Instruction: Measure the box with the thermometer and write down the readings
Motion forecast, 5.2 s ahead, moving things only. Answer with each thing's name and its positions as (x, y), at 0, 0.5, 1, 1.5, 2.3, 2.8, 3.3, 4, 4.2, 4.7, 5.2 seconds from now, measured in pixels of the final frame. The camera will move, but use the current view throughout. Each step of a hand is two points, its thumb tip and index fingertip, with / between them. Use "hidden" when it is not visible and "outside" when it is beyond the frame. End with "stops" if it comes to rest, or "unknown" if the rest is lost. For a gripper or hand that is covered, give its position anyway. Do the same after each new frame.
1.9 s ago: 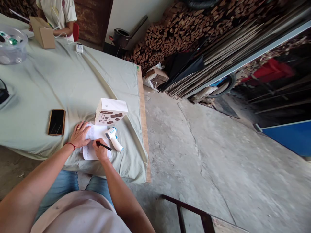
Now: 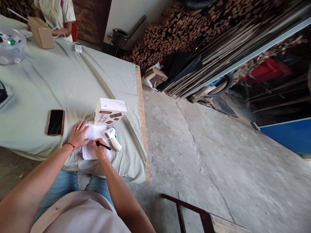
white Super Meal box: (110, 112) (110, 112) (110, 112) (110, 112) (108, 112) hidden hidden (104, 107) (104, 107) (105, 109) (108, 111)
white and blue infrared thermometer: (113, 138) (113, 138) (113, 138) (113, 138) (111, 134) (115, 114) (113, 110) (113, 110) (113, 110) (111, 123) (112, 134)
black pen: (103, 145) (103, 145) (103, 145) (103, 145) (116, 146) (122, 127) (119, 122) (119, 122) (119, 123) (118, 135) (112, 150)
left hand: (88, 139)/(90, 128) (88, 139)/(91, 128) (88, 139)/(90, 128) (88, 139)/(90, 128) (95, 124)/(94, 113) unknown
right hand: (95, 141)/(95, 143) (95, 141)/(95, 143) (95, 141)/(95, 143) (95, 141)/(96, 143) (111, 139)/(113, 139) (115, 117)/(115, 120) (112, 112)/(114, 116) (112, 112)/(114, 116) (112, 113)/(114, 117) (109, 126)/(113, 127) (109, 140)/(110, 137)

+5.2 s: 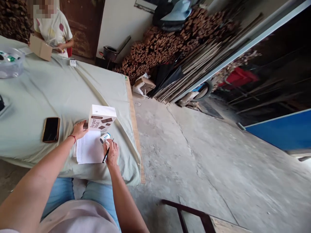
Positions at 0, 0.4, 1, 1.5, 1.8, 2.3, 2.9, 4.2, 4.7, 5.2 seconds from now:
white and blue infrared thermometer: (106, 139) (108, 145) (108, 145) (108, 145) (108, 145) (108, 145) (108, 145) (105, 139) (105, 128) (105, 127)
black pen: (106, 154) (98, 151) (96, 152) (96, 151) (96, 151) (97, 151) (98, 151) (116, 150) (113, 140) (112, 138)
right hand: (104, 144)/(104, 142) (90, 148)/(89, 148) (88, 148)/(87, 148) (89, 148)/(88, 148) (89, 148)/(88, 148) (89, 148)/(88, 148) (91, 148)/(90, 148) (106, 142)/(108, 142) (105, 131)/(107, 133) (105, 129)/(107, 133)

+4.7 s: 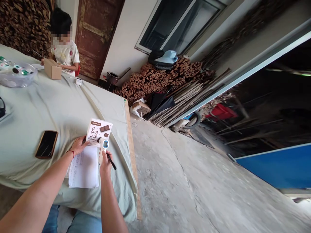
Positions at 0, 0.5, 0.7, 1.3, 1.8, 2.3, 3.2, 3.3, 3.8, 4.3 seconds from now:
white Super Meal box: (99, 132) (99, 131) (99, 131) (100, 134) (104, 140) stops
white and blue infrared thermometer: (104, 147) (104, 146) (104, 145) (101, 154) (99, 162) (101, 168) stops
black pen: (111, 162) (110, 159) (110, 159) (110, 168) (104, 184) (93, 176) stops
left hand: (89, 141)/(88, 137) (89, 141)/(88, 137) (89, 141)/(88, 137) (89, 143)/(89, 138) (77, 166)/(79, 158) (77, 170)/(81, 160) stops
right hand: (104, 151)/(105, 153) (104, 149)/(105, 152) (103, 149)/(105, 152) (100, 158)/(103, 160) (97, 168)/(96, 164) (84, 168)/(83, 170) stops

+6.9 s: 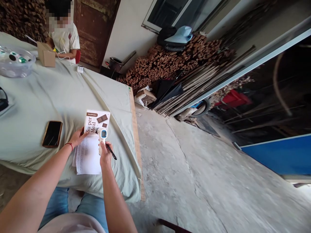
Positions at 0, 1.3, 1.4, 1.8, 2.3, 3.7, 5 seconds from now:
white and blue infrared thermometer: (103, 137) (104, 150) (103, 150) (105, 155) (105, 155) (105, 155) (103, 151)
black pen: (112, 152) (109, 170) (113, 173) (99, 166) (98, 166) (98, 165) (107, 166)
right hand: (102, 142)/(105, 144) (106, 157)/(105, 153) (104, 157)/(102, 153) (90, 159)/(89, 160) (89, 159)/(88, 160) (90, 159)/(90, 160) (102, 159)/(107, 156)

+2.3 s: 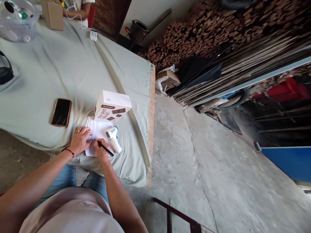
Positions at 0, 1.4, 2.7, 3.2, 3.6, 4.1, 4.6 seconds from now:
white Super Meal box: (112, 106) (112, 106) (111, 106) (108, 100) stops
white and blue infrared thermometer: (114, 138) (114, 138) (112, 134) (114, 119) (114, 117) (114, 116) (115, 119)
black pen: (105, 148) (106, 148) (115, 149) (124, 135) (123, 132) (124, 132) (124, 135)
left hand: (90, 139)/(92, 136) (90, 139)/(92, 136) (95, 119)/(95, 108) (95, 113)/(94, 109) stops
right hand: (96, 141)/(96, 142) (98, 141)/(97, 141) (110, 142)/(115, 140) (115, 124)/(117, 126) (114, 122)/(116, 124) (114, 121)/(116, 125) (114, 125)/(117, 127)

